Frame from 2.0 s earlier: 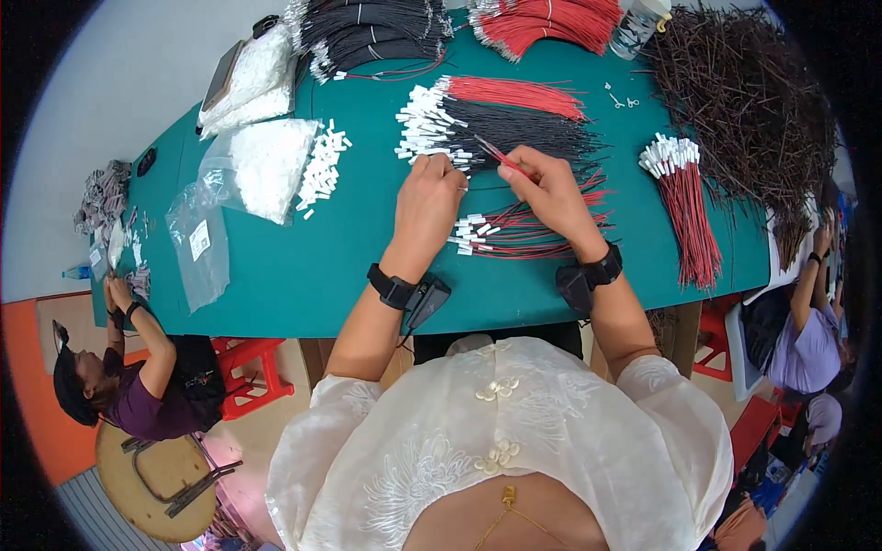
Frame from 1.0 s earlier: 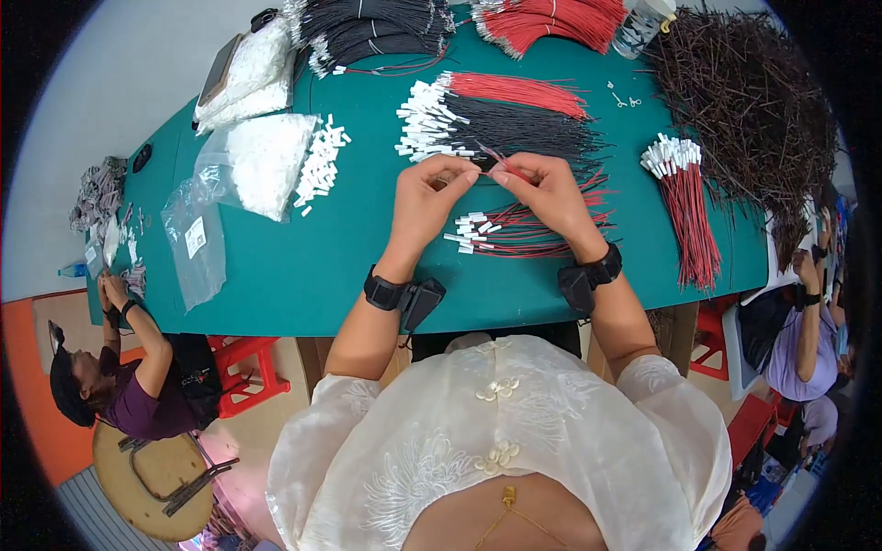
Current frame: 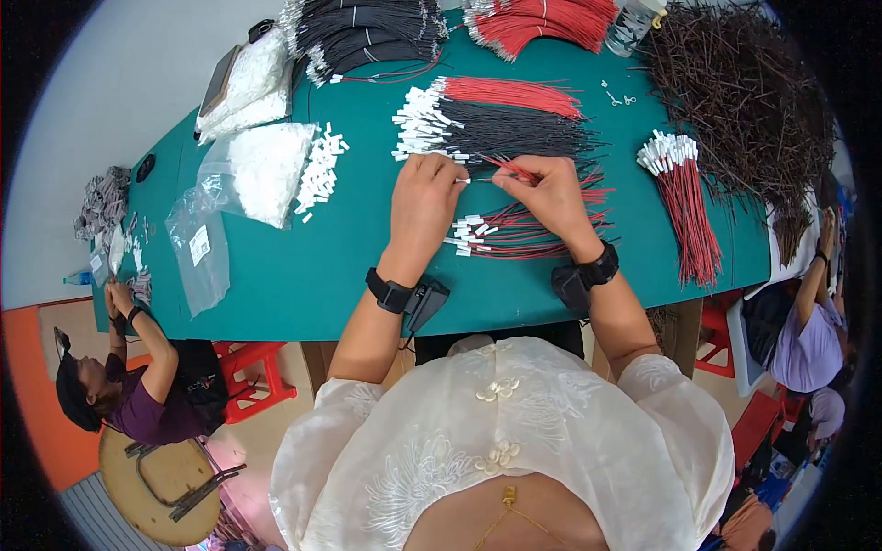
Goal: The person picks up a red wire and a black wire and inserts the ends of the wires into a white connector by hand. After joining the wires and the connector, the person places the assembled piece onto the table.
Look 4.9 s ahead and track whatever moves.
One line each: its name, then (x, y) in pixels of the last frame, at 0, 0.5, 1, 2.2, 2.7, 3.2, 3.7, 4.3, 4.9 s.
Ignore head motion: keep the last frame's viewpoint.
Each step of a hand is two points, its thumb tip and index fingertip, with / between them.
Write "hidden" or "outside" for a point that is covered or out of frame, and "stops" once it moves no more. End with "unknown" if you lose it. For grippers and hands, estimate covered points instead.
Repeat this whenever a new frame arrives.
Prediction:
red tweezers: (513, 168) (514, 165) (512, 163) (512, 166) (516, 165) (506, 166) (515, 150) (512, 150) (500, 156)
thin wire with white connector: (477, 180) (482, 177) (482, 177) (485, 184) (485, 185) (491, 204) hidden hidden hidden
left hand: (461, 185)/(463, 175) (468, 184)/(465, 175) (469, 183)/(466, 170) (477, 188)/(471, 179) (473, 189)/(471, 181) (476, 204)/(478, 200) (477, 198)/(475, 191) (477, 188)/(476, 180) (468, 176)/(474, 170)
right hand: (499, 177)/(504, 173) (503, 178)/(506, 173) (498, 177)/(502, 173) (496, 183)/(501, 180) (498, 182)/(500, 178) (508, 168)/(513, 178) (513, 165)/(519, 169) (512, 167)/(515, 156) (501, 170)/(504, 169)

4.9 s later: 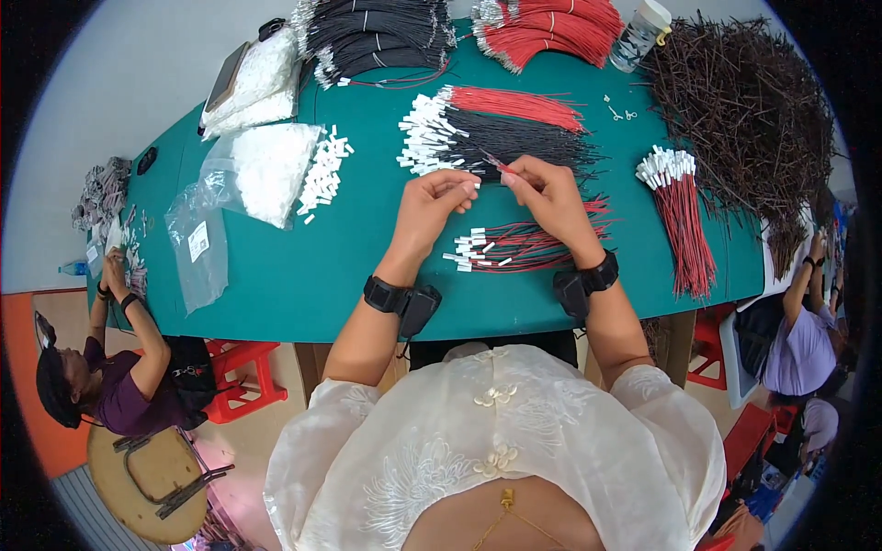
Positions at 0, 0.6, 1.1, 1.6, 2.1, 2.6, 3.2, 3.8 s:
red tweezers: (503, 167) (497, 184) (496, 176) (500, 174) (498, 180) (503, 171) (515, 176) (518, 178)
right hand: (504, 180)/(506, 179) (497, 194)/(502, 199) (496, 190)/(497, 193) (496, 187)/(496, 191) (493, 190)/(494, 195) (495, 186)/(496, 191) (499, 191)/(502, 188) (505, 191)/(508, 184)

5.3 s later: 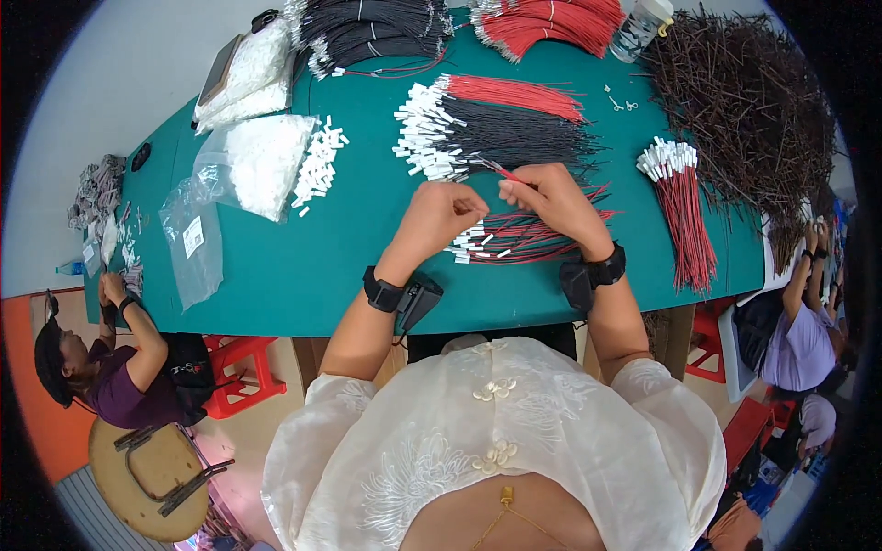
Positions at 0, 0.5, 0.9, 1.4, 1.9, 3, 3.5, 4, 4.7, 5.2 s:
thin wire with white connector: hidden hidden (468, 161) (480, 169) (485, 177) (485, 173) (483, 172) (484, 172) (483, 179) (486, 183)
left hand: (481, 211)/(481, 205) (441, 167)/(437, 155) (446, 167)/(446, 153) (467, 171)/(467, 166) (479, 183)/(478, 175) (472, 174)/(474, 166) (468, 173)/(470, 165) (466, 170)/(472, 169) (473, 176)/(477, 178) (478, 179)/(483, 181)
right hand: (503, 185)/(508, 189) (501, 175)/(503, 174) (500, 173)/(499, 171) (499, 173)/(499, 170) (492, 183)/(491, 181) (503, 176)/(505, 170) (506, 175)/(509, 166) (508, 176)/(508, 165) (498, 183)/(501, 174) (497, 182)/(500, 175)

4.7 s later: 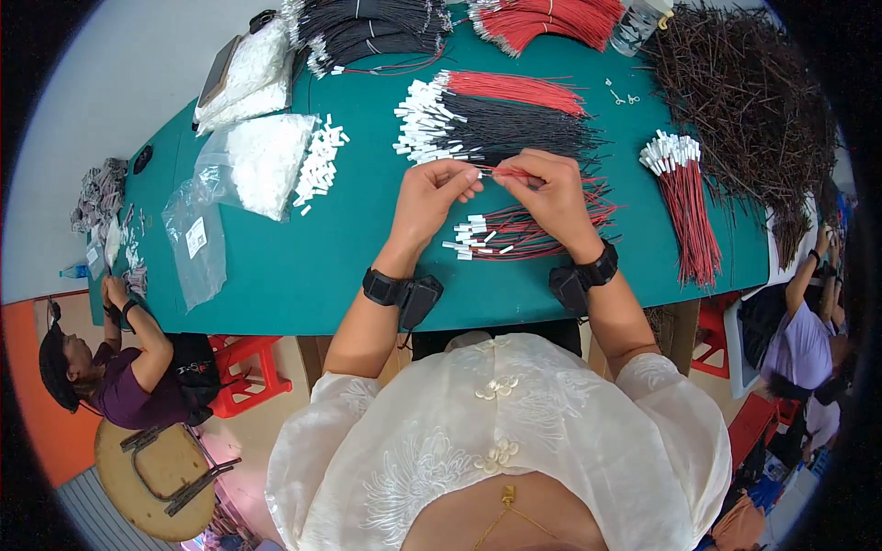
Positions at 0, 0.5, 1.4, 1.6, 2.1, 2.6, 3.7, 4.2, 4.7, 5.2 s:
red tweezers: (507, 172) (506, 172) (504, 159) (501, 161) (523, 159) (521, 168) (524, 166) (521, 168) (519, 168) (510, 170)
thin wire with white connector: hidden hidden hidden (476, 157) (484, 159) (486, 169) (487, 170) (488, 174) (489, 176) (495, 205)
left hand: (474, 171)/(479, 174) (479, 175)/(485, 177) (455, 163)/(454, 150) (460, 161)/(462, 151) (465, 159)/(469, 154) (473, 173)/(474, 167) (471, 169)/(477, 163) (477, 175)/(480, 168) (480, 174)/(485, 169) (481, 206)/(478, 203)
right hand: (499, 178)/(503, 170) (499, 178)/(502, 170) (503, 167)/(506, 172) (501, 165)/(502, 169) (507, 165)/(508, 163) (502, 172)/(505, 167) (507, 171)/(509, 163) (502, 175)/(504, 165) (500, 173)/(502, 166) (514, 173)/(523, 177)

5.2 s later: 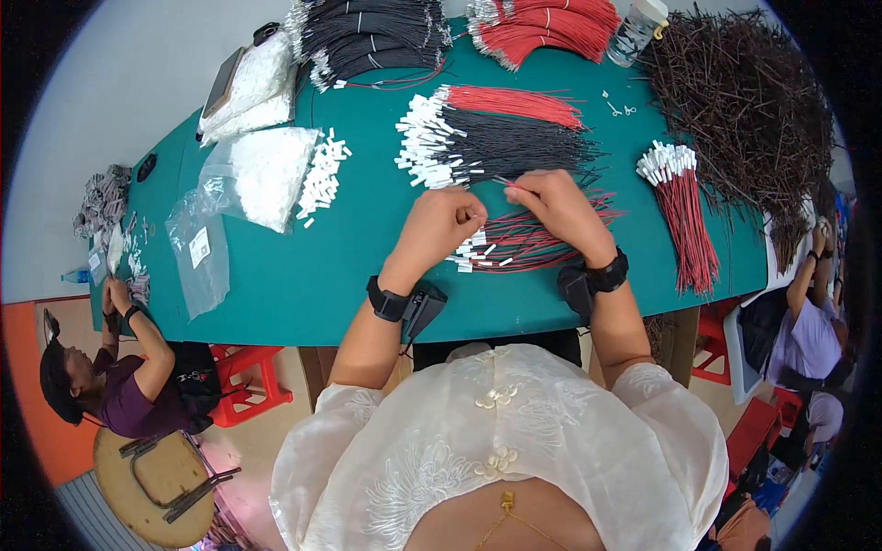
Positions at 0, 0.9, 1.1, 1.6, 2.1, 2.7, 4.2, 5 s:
thin wire with white connector: hidden hidden hidden (479, 162) (488, 181) stops
left hand: (481, 219)/(478, 216) (456, 166)/(461, 127) (448, 163)/(453, 136) (454, 163)/(457, 155) (469, 181)/(473, 173) (478, 189)/(478, 183) (470, 181)/(473, 174) (468, 182)/(468, 174)
right hand: (512, 187)/(522, 190) (502, 178)/(510, 183) (499, 182)/(506, 187) (504, 174)/(502, 176) (504, 186)/(503, 192) (498, 190)/(498, 192) (509, 184)/(509, 177) (509, 184)/(511, 178)

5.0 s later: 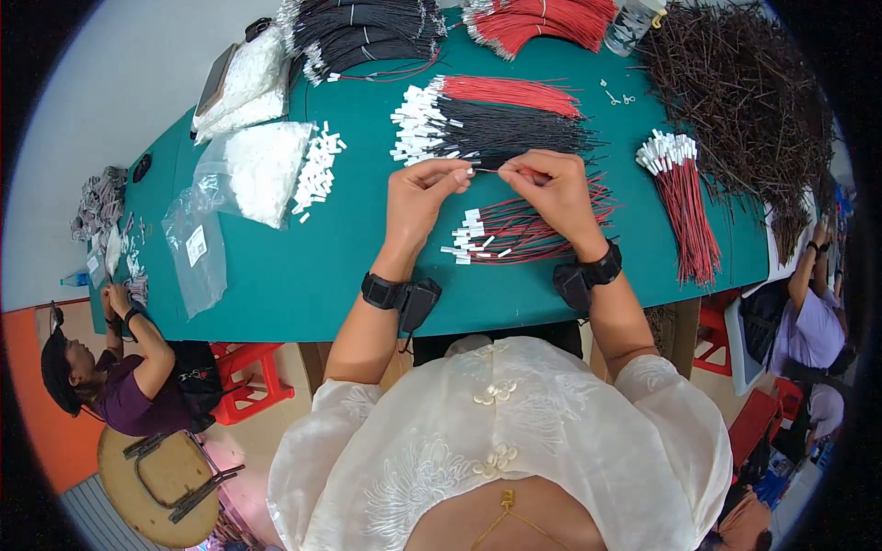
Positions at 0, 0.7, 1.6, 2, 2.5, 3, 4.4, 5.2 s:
red tweezers: (524, 172) (522, 175) (520, 178) (516, 177) (501, 172) (489, 183) (513, 159) (516, 161)
thin wire with white connector: (482, 171) (482, 175) (484, 179) (485, 182) (489, 205) hidden hidden hidden
left hand: (465, 173)/(465, 164) (470, 181)/(466, 162) (475, 186)/(472, 171) (477, 187)/(476, 174) (478, 205)/(479, 198) (477, 186)/(477, 177) (451, 169)/(446, 165) (443, 170)/(438, 165)
right hand: (506, 174)/(508, 168) (502, 177)/(504, 172) (499, 180)/(503, 175) (500, 179)/(501, 176) (510, 181)/(517, 185) (495, 194)/(506, 197) (502, 174)/(507, 171) (503, 172)/(507, 170)

